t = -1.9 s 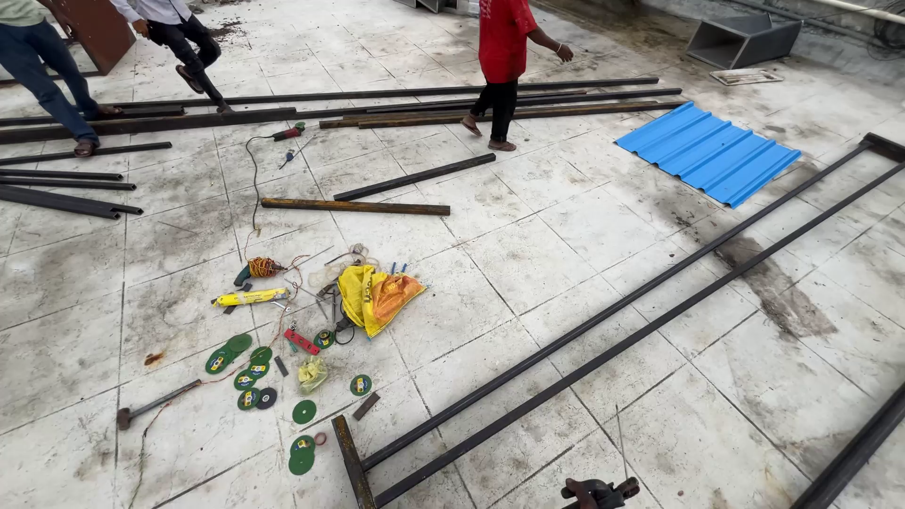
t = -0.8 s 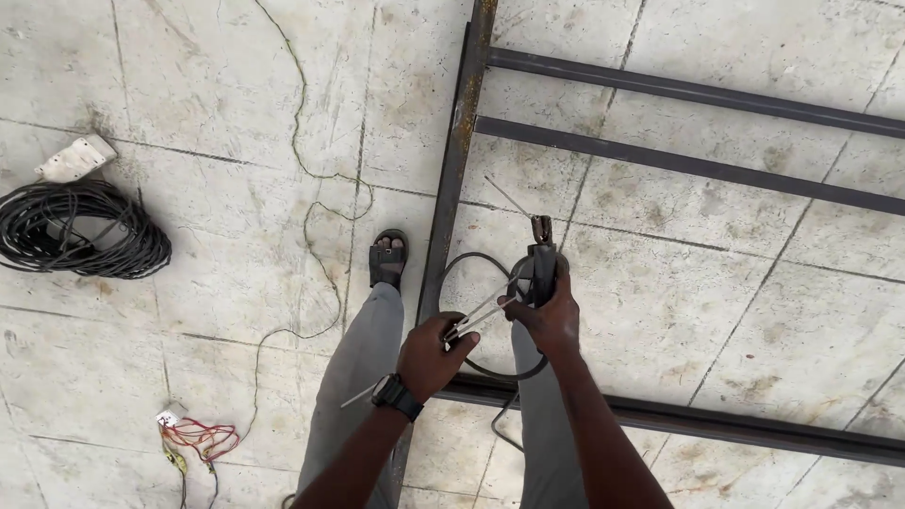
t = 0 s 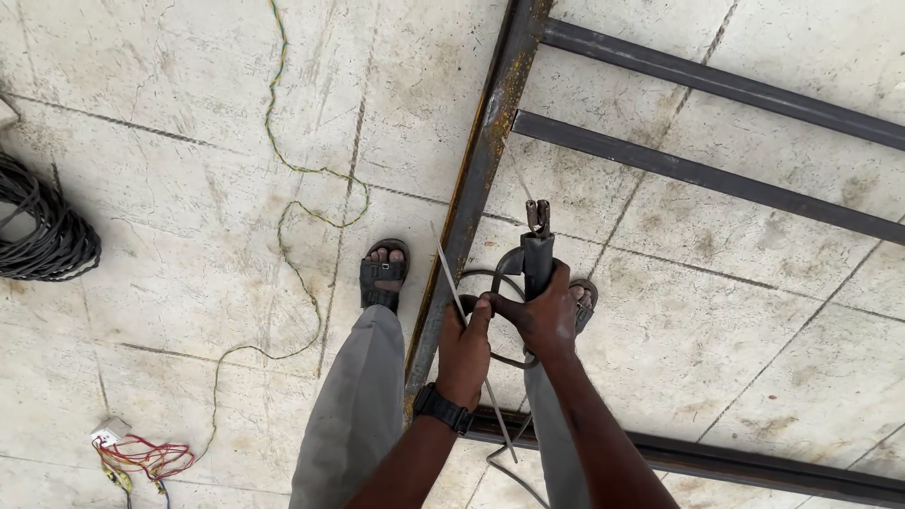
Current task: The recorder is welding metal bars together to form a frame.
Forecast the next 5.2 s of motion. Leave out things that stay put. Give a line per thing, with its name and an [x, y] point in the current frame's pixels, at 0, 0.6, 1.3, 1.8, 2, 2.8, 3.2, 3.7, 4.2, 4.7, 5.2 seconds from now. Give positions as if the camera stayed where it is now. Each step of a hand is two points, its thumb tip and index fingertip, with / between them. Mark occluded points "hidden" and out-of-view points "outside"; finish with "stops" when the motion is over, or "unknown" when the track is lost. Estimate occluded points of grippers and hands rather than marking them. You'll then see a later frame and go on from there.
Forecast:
black welding electrode holder with rod and cable: [537, 264] [534, 250] [529, 245] [539, 243] [561, 235] [534, 244] stops
spare grey welding rods: [472, 336] [484, 323] [481, 319] [476, 310] [477, 305] [480, 308] [482, 304] [478, 311] stops
left hand: [485, 300]/[487, 304] [504, 289]/[503, 289] [497, 282]/[495, 281] [495, 280]/[491, 286] [497, 275]/[494, 283] [506, 280]/[500, 266] [508, 278]/[501, 265] [501, 278]/[495, 266] stops
right hand: [486, 296]/[544, 271] [495, 272]/[541, 260] [489, 266]/[535, 257] [500, 265]/[535, 251] [513, 257]/[541, 247] [495, 265]/[538, 255] [497, 263]/[538, 251] [494, 263]/[535, 252] stops

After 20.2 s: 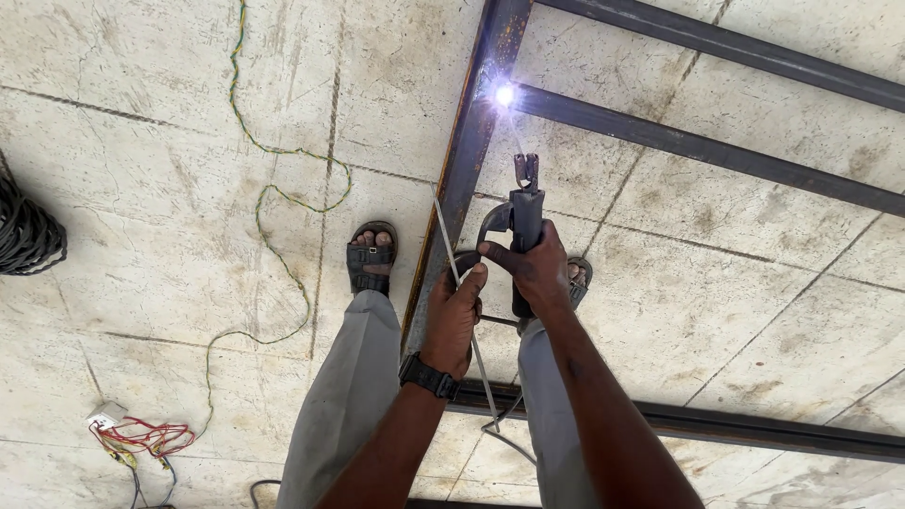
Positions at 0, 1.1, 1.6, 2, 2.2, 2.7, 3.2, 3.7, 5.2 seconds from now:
black welding electrode holder with rod and cable: [526, 228] [532, 227] [530, 227] [533, 221] [532, 220] [527, 214] [547, 219] [530, 211] [529, 215]
left hand: [483, 267]/[482, 272] [485, 269]/[485, 273] [486, 267]/[485, 275] [487, 266]/[486, 269] [488, 266]/[485, 270] [485, 264]/[483, 268] [484, 261]/[484, 266] [463, 262]/[466, 265] [485, 271]/[493, 268]
right hand: [481, 248]/[522, 238] [486, 247]/[523, 236] [485, 246]/[523, 235] [485, 240]/[525, 229] [483, 239]/[526, 230] [481, 232]/[522, 223] [528, 219]/[526, 219] [494, 232]/[531, 217] [482, 238]/[524, 226]

